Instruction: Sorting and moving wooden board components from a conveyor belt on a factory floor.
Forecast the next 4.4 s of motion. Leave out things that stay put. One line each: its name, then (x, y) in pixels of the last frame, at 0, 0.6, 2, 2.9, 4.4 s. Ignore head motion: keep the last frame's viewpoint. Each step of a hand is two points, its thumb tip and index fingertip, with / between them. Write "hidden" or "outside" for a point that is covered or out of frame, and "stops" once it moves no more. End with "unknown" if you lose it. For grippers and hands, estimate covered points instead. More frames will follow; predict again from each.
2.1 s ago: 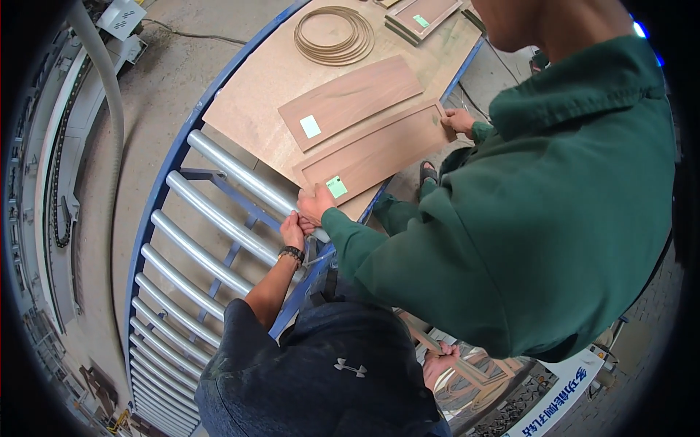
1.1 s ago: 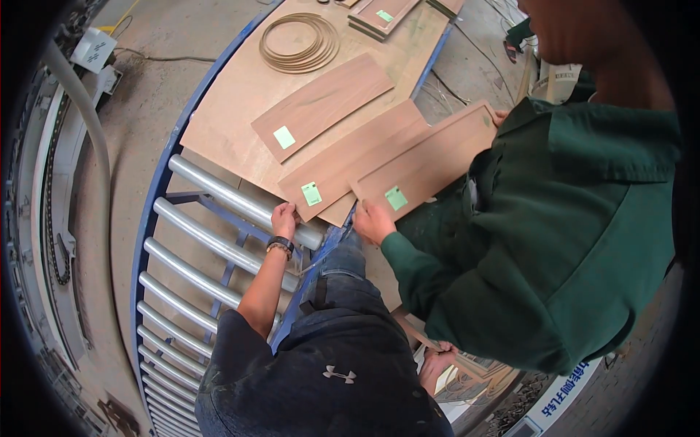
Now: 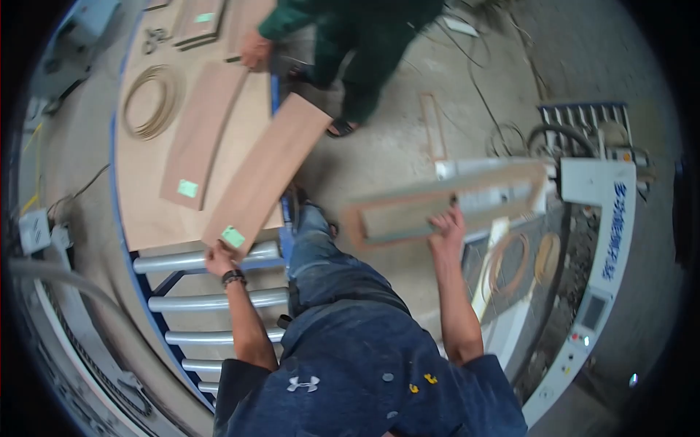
bunch of wooden frames: (446, 203) (361, 156) (98, 278) (87, 304) (240, 303)
left hand: (216, 240)/(213, 242) (260, 218)/(256, 212) (98, 284)/(96, 290) (89, 301)/(79, 306) (221, 270)/(220, 271)
right hand: (454, 205)/(454, 215) (359, 177)/(356, 186) (229, 192)/(216, 182) (87, 278)/(77, 280) (335, 122)/(337, 108)

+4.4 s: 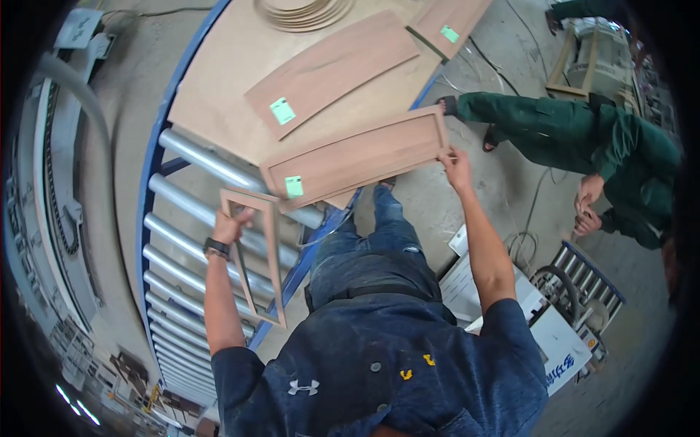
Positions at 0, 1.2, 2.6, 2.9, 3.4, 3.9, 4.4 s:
bunch of wooden frames: (253, 253) (271, 254) (118, 144) (122, 143) (263, 257) (207, 262) (209, 296)
thin rectangular wooden frame: hidden hidden hidden (154, 65) (395, 176) (354, 166) (359, 158)
left hand: (253, 212)/(249, 209) (281, 219)/(281, 214) (113, 142)/(106, 158) (102, 172)/(107, 163) (260, 197)/(248, 205) (172, 277)/(173, 280) (188, 329)/(192, 331)
right hand: (441, 156)/(450, 145) (444, 158)/(447, 150) (159, 112)/(170, 84) (169, 127)/(180, 94) (503, 173)/(497, 173) (433, 160)/(427, 156) (443, 150)/(448, 146)

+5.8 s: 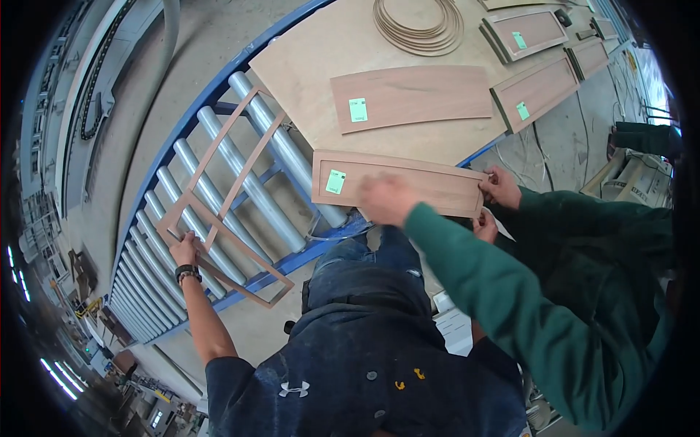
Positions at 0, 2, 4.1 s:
bunch of wooden frames: (224, 219) (202, 217) (119, 275)
thin rectangular wooden frame: (401, 187) (544, 93) (544, 93)
left hand: (191, 233)/(192, 235) (154, 239)/(154, 240) (51, 330)/(57, 317)
right hand: (372, 207)/(372, 201) (302, 163)/(305, 161) (411, 250)/(411, 247)

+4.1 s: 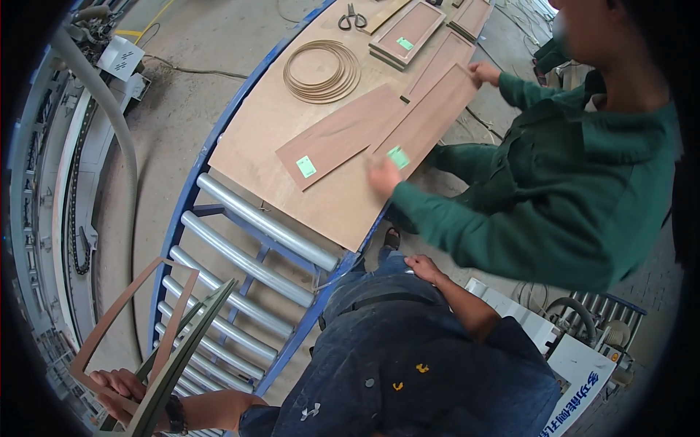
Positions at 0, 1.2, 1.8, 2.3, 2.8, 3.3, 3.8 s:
wooden panel with green label: (339, 135) (351, 139) (360, 178) (441, 262) (504, 295) (477, 379) (469, 379)
bunch of wooden frames: (159, 339) (207, 258) (211, 228) (336, 165) (463, 282) (499, 308) (481, 282)
left hand: (96, 392)/(102, 382) (104, 431)/(102, 410) (49, 214)/(52, 193) (202, 40)/(226, 12) (605, 216)/(612, 177) (576, 381)/(600, 364) (556, 368)/(586, 356)
right hand: (404, 261)/(404, 259) (354, 149)/(330, 117) (355, 188)/(357, 184) (443, 272)/(450, 264) (493, 337)/(497, 331) (485, 399)/(484, 392) (478, 402)/(478, 394)

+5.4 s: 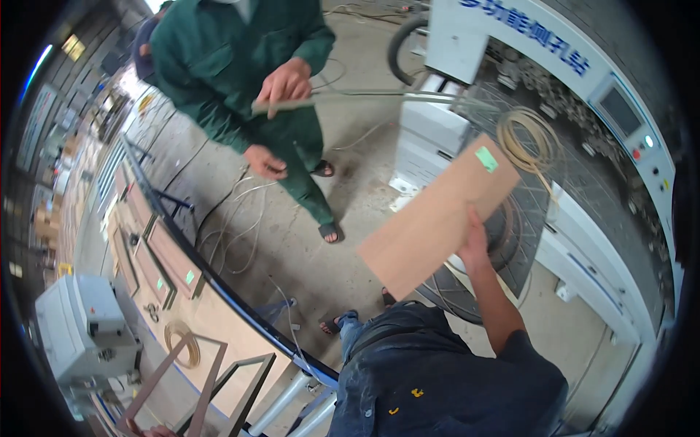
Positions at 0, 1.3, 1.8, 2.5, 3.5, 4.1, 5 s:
wooden panel with green label: (440, 216) (447, 221) (438, 218) (279, 232) (305, 221) (305, 215) (223, 337)
bunch of wooden frames: (202, 388) (212, 402) outside outside outside (205, 428) outside
left hand: outside outside outside/(143, 431) outside outside outside/(180, 436) outside
right hand: (473, 207)/(456, 200) (490, 210)/(469, 200) (478, 201)/(452, 195) (293, 192)/(266, 195) (327, 199)/(300, 193) (326, 194)/(302, 188) (205, 320)/(210, 316)

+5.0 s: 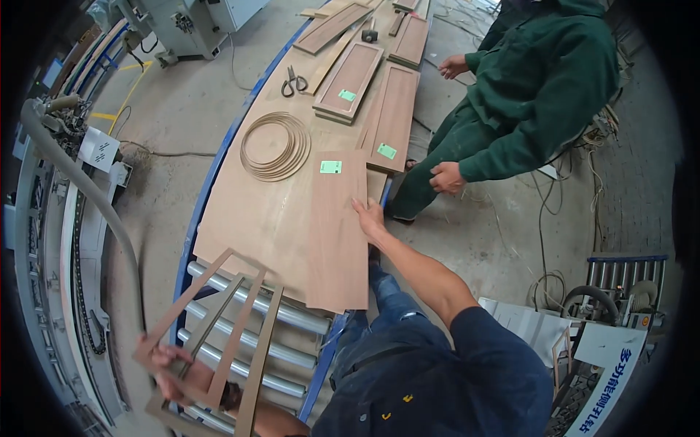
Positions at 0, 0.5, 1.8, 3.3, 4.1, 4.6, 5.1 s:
wooden panel with green label: (338, 229) (327, 185) (449, 374) (591, 398) outside outside outside
bunch of wooden frames: (213, 344) (211, 343) (221, 344) (244, 300) (431, 433) outside outside
left hand: (159, 369)/(144, 338) (157, 396)/(140, 380) (159, 329)/(184, 311) (226, 281)/(201, 276) outside/(456, 434) unknown
right hand: (354, 201)/(357, 203) (348, 166)/(353, 169) (446, 374)/(431, 371) (564, 431)/(585, 407) outside outside outside

